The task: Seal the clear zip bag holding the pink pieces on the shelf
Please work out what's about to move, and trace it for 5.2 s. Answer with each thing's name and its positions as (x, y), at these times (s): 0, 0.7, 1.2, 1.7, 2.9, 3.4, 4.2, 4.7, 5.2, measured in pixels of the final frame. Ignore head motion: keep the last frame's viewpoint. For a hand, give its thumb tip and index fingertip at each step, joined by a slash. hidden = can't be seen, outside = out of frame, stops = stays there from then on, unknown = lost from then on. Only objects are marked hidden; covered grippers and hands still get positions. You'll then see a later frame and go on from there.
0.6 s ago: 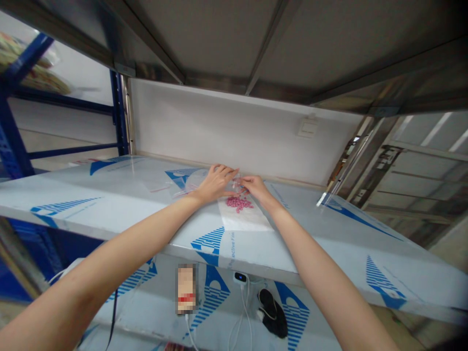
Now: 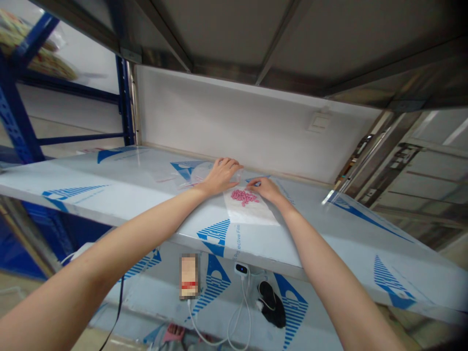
right hand: (248, 188)/(247, 188) (246, 173)/(247, 173) (243, 171)/(241, 170) (251, 191)/(251, 190) (251, 179)/(250, 177) (244, 190)/(242, 189) (245, 173)/(246, 172) (244, 170)/(245, 170) (242, 189)/(241, 187)

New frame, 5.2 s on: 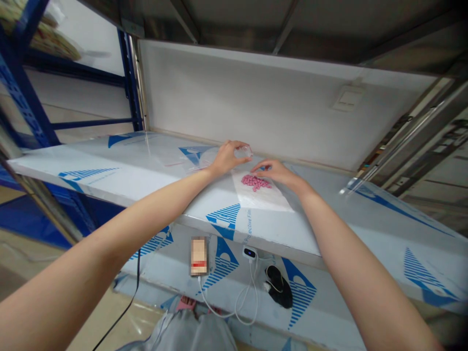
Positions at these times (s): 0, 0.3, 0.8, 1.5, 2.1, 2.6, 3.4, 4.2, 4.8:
left hand: (250, 159)/(248, 147) (251, 160)/(250, 150) (251, 161)/(250, 152) (253, 163)/(252, 153) (252, 162)/(251, 153) (252, 166)/(251, 156) (252, 162)/(251, 152) (254, 166)/(254, 157) (253, 164)/(252, 156)
right hand: (253, 174)/(252, 172) (255, 174)/(253, 174) (257, 176)/(255, 176) (258, 158)/(258, 158) (257, 176)/(257, 175) (259, 162)/(259, 162) (255, 177)/(254, 177) (253, 158)/(254, 157) (252, 175)/(252, 177)

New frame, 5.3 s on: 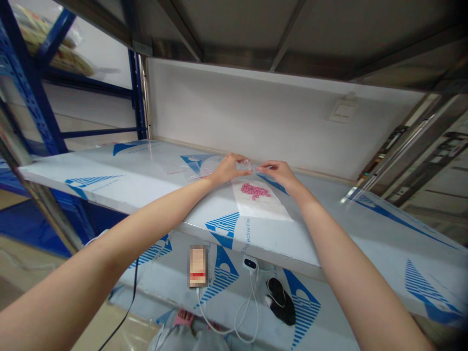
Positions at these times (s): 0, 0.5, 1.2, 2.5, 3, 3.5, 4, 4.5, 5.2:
clear zip bag: (244, 167) (243, 166) (242, 166) (248, 168) (247, 167) (253, 163) (258, 163) (254, 166) (283, 178)
left hand: (251, 172)/(250, 165) (252, 172)/(250, 164) (252, 172)/(250, 164) (251, 162)/(251, 153) (239, 150)/(241, 153) (245, 151)/(244, 154) (253, 154)/(250, 159) (251, 157)/(248, 161) (197, 162)/(193, 160)
right hand: (256, 170)/(256, 170) (255, 169)/(255, 169) (249, 183)/(250, 184) (250, 161)/(251, 164) (252, 158)/(253, 161) (257, 154)/(259, 160) (255, 155)/(254, 157) (251, 156)/(253, 159) (272, 176)/(276, 181)

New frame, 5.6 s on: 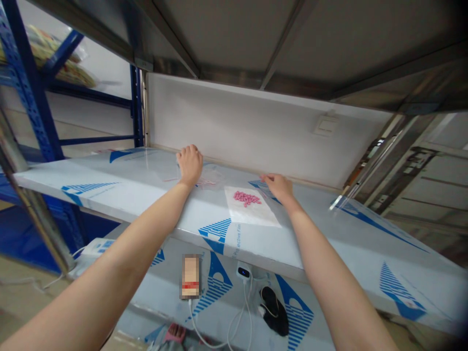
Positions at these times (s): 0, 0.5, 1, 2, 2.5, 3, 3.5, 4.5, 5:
clear zip bag: (195, 170) (235, 175) (242, 168) (233, 167) (232, 167) (233, 169) (234, 173) (242, 177) (242, 178)
left hand: (199, 153)/(198, 152) (246, 175)/(242, 161) (241, 183)/(244, 175) (242, 177)/(240, 179) (237, 174)/(237, 176) (237, 175)/(239, 179) (239, 178)/(240, 181) (236, 175)/(234, 177) (247, 183)/(248, 167)
right hand: (262, 176)/(260, 180) (233, 181)/(229, 180) (244, 173)/(244, 170) (236, 176)/(235, 174) (237, 175)/(235, 172) (238, 174)/(236, 176) (236, 176)/(235, 179) (248, 178)/(244, 181) (245, 178)/(241, 177)

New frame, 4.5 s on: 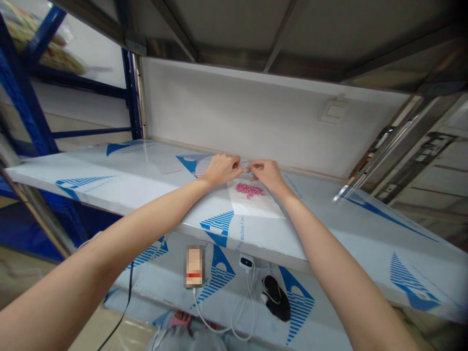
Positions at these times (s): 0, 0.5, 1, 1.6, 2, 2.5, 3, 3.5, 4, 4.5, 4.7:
clear zip bag: (244, 168) (244, 168) (245, 169) (236, 161) (237, 166) stops
left hand: (237, 165)/(235, 168) (250, 173)/(250, 156) (251, 179)/(252, 158) (242, 164)/(243, 148) (243, 170)/(245, 157) (245, 177)/(246, 162) stops
right hand: (250, 168)/(246, 172) (247, 168)/(242, 167) (247, 168)/(244, 171) (250, 169)/(248, 168) (245, 186)/(244, 185) (247, 169)/(247, 169) (253, 169)/(252, 169) (245, 184)/(245, 184) (248, 183)/(247, 182) (250, 168)/(250, 168) (247, 169)/(246, 168)

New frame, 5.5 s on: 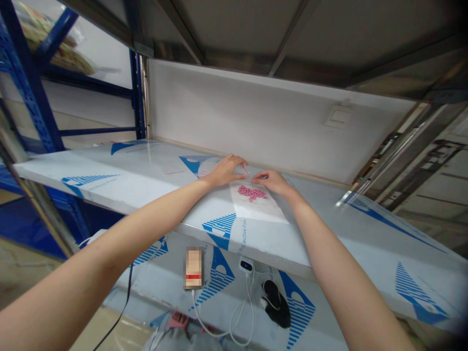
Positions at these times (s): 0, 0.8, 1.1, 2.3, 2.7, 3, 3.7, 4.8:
right hand: (253, 181)/(252, 181) (259, 190)/(256, 190) (256, 186)/(256, 185) (245, 184)/(243, 185) (248, 183)/(245, 185) (247, 184)/(245, 186) (246, 185)/(245, 187) (251, 179)/(250, 179)

